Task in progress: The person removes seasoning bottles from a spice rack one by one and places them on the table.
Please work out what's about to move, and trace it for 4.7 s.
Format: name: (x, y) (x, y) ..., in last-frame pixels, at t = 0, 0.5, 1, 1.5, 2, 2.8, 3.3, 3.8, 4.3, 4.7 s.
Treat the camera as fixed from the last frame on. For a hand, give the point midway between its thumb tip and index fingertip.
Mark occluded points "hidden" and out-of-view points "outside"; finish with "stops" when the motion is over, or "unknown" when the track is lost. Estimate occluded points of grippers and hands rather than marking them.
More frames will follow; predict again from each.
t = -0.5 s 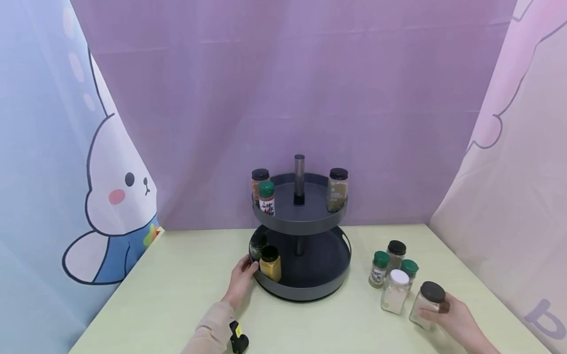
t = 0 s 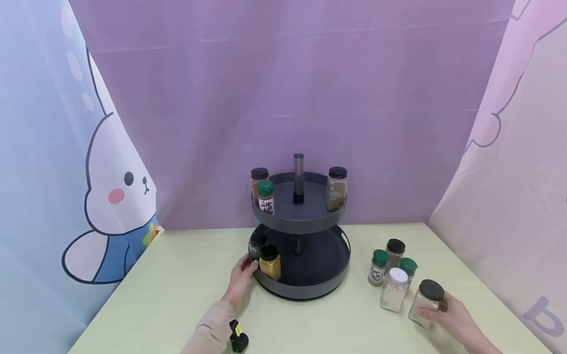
left hand: (251, 257) (250, 257) (250, 256) (242, 260) (236, 266) (240, 278) (240, 276) (249, 262) (263, 257) (268, 257)
right hand: (422, 299) (423, 296) (417, 283) (372, 264) (350, 256) stops

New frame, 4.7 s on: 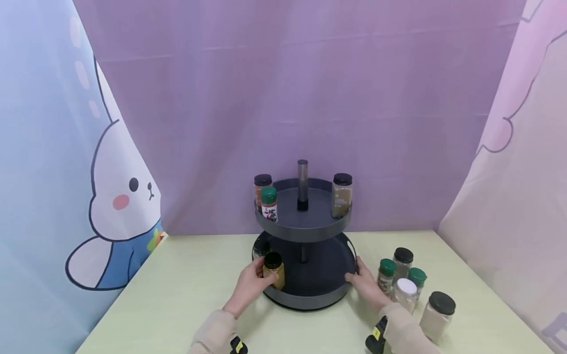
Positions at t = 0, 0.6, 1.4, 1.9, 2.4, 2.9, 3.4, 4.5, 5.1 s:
black-lidded jar of yellow powder: (274, 270) (273, 269) (275, 270) (276, 265) (263, 264) (240, 264) (222, 268) (208, 276) (209, 276)
left hand: (271, 265) (273, 266) (274, 267) (275, 260) (264, 258) (240, 259) (221, 263) (206, 270) (205, 271)

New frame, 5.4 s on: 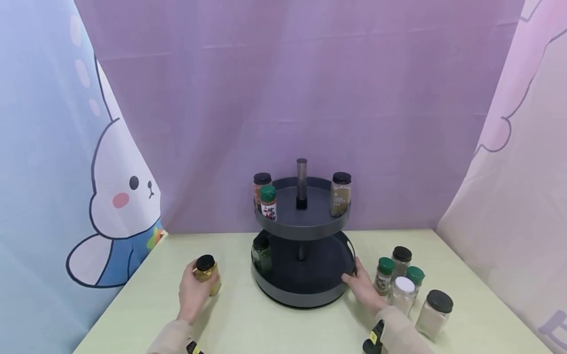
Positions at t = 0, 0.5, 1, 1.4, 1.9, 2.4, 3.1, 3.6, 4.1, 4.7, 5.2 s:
black-lidded jar of green herbs: (261, 255) (261, 255) (261, 255) (261, 255) (261, 255) (263, 253) (263, 252) (262, 248) (256, 243) (241, 248) (239, 260)
left hand: (204, 268) (212, 260) (233, 256) (244, 254) (254, 246) (260, 248) (262, 252) (261, 247) (256, 239) (238, 245) (235, 256)

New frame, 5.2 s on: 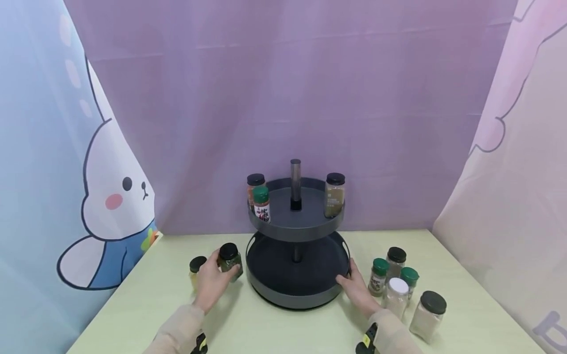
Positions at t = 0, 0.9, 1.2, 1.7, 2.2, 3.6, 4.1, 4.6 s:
black-lidded jar of green herbs: (230, 262) (224, 280) (223, 280) (224, 280) (219, 296) stops
left hand: (228, 258) (223, 275) (223, 275) (223, 274) (220, 269) (248, 204) stops
right hand: (345, 267) (344, 267) (345, 267) (344, 267) (344, 268) (349, 253) (354, 230) (357, 199)

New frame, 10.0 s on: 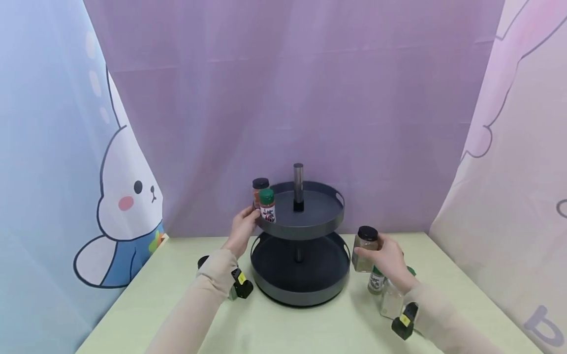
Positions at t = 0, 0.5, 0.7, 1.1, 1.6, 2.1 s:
black-lidded jar of brown spice: (365, 249) (364, 263) (362, 269) (359, 278) (357, 285) (358, 287)
right hand: (359, 241) (360, 257) (359, 263) (358, 270) (356, 277) (357, 280)

